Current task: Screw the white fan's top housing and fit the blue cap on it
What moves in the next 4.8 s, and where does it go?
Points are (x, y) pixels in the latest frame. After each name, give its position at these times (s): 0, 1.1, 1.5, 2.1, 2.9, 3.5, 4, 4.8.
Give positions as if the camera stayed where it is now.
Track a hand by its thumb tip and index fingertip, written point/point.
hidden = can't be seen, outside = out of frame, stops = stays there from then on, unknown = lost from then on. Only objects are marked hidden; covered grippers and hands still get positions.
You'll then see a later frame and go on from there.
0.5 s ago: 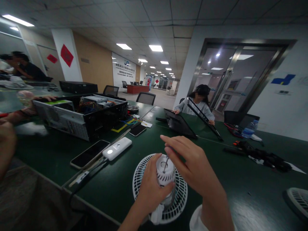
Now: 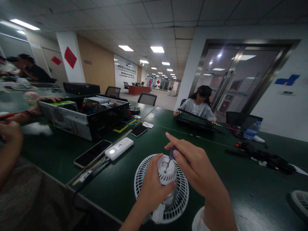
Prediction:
right hand: (173, 150)/(164, 135) (170, 148)/(164, 140) (171, 148)/(164, 135) (168, 148)/(164, 142) (171, 150)/(163, 143) (170, 150)/(165, 138) (170, 155)/(165, 150) (178, 148)/(176, 149)

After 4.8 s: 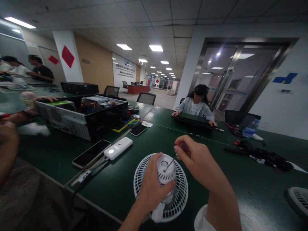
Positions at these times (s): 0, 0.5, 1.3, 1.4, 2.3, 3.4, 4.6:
small purple-handled screwdriver: (175, 157) (179, 161) (174, 158) (174, 156) (176, 154) (186, 182) (186, 182)
round blue fan cap: hidden hidden hidden hidden hidden (211, 179) (163, 166)
left hand: (169, 181)/(162, 155) (169, 181)/(162, 155) (169, 181)/(161, 155) (169, 181)/(162, 155) (169, 182)/(162, 156) (170, 180)/(162, 154) (169, 192)/(157, 160)
right hand: (177, 147)/(175, 148) (183, 159)/(178, 162) (175, 152)/(172, 149) (175, 152)/(172, 146) (179, 146)/(178, 142) (207, 173)/(209, 169) (167, 167)/(161, 168)

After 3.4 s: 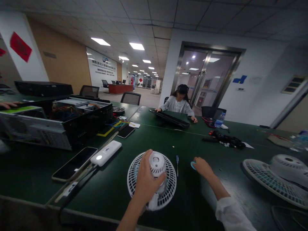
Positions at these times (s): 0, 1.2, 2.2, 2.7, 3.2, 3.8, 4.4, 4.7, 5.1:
round blue fan cap: (194, 166) (156, 160) (157, 160) stops
left hand: (161, 172)/(152, 151) (161, 182)/(148, 158) stops
right hand: (191, 161)/(192, 158) (157, 162)/(153, 163) (159, 162)/(155, 163) (155, 157)/(154, 151) (162, 159)/(155, 158) (156, 158)/(155, 154) (162, 156)/(156, 156) (162, 161)/(157, 158) (155, 158)/(160, 157)

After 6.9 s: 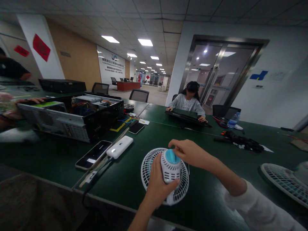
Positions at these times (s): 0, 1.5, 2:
right hand: (173, 150)/(169, 150) (176, 158)/(173, 157) (175, 158)/(174, 156)

